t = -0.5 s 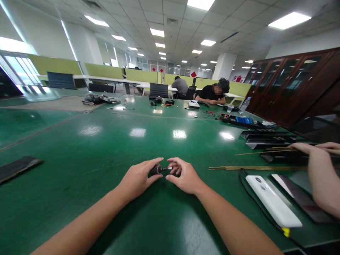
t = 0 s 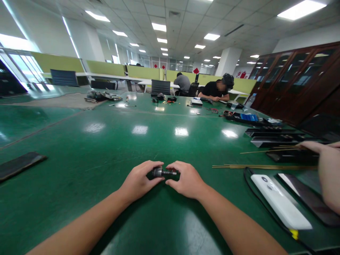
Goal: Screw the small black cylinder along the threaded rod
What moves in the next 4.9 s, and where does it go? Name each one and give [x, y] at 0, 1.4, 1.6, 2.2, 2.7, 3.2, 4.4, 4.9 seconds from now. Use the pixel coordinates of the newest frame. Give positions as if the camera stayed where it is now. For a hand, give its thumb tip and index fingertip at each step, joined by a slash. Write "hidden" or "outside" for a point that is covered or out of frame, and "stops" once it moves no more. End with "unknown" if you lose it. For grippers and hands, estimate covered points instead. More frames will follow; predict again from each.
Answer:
left hand: [161, 178]/[163, 166] [160, 182]/[161, 173] [160, 182]/[161, 172] [159, 181]/[160, 172] [158, 180]/[159, 171] [157, 180]/[159, 171] [156, 179]/[157, 169] [156, 178]/[157, 169]
right hand: [168, 182]/[166, 170] [167, 180]/[164, 177] [167, 179]/[165, 177] [167, 179]/[164, 177] [166, 178]/[164, 176] [165, 178]/[165, 177] [167, 177]/[167, 176] [168, 176]/[167, 175]

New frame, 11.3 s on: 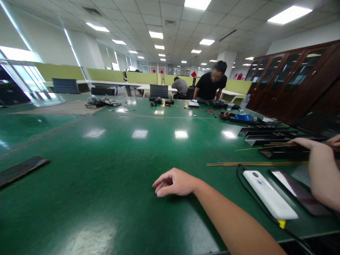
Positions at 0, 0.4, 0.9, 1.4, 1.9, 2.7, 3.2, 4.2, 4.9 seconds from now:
threaded rod with gray and black cylindrical base: hidden [96, 154] [150, 169] [151, 173] [152, 175] [152, 176] [152, 175] stops
right hand: [160, 198]/[153, 187] [157, 189]/[154, 181] [160, 177]/[160, 161] [160, 179]/[157, 170] [159, 178]/[158, 175] stops

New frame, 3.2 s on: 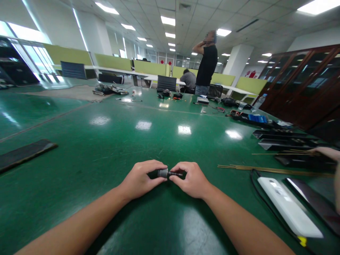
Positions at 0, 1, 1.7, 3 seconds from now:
threaded rod with gray and black cylindrical base: [164, 174] [162, 172] [161, 171] [160, 168]
left hand: [165, 179]/[167, 169] [163, 178]/[166, 168] [163, 177]/[165, 167] [160, 173]/[163, 164]

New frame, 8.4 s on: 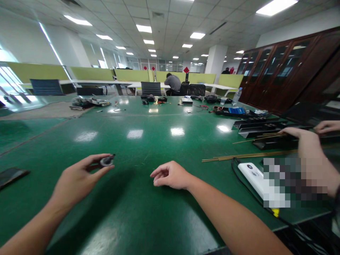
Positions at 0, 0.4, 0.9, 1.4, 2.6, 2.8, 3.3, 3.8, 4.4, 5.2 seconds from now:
threaded rod with gray and black cylindrical base: hidden [153, 172] [148, 173] [149, 174] [148, 174] [148, 174] [147, 173] [146, 173] [144, 172] hidden
right hand: [155, 186]/[151, 177] [170, 173]/[160, 162] [159, 177]/[156, 169] [156, 177]/[155, 174] [157, 176]/[156, 174] [157, 176]/[156, 174] [157, 175]/[156, 173] [156, 175]/[155, 172] [157, 173]/[156, 171] [157, 172]/[156, 170]

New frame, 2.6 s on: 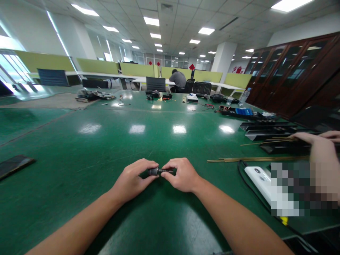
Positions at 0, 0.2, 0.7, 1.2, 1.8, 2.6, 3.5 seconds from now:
threaded rod with gray and black cylindrical base: [154, 171] [154, 172] [153, 171] [152, 170] [150, 169] hidden [148, 166]

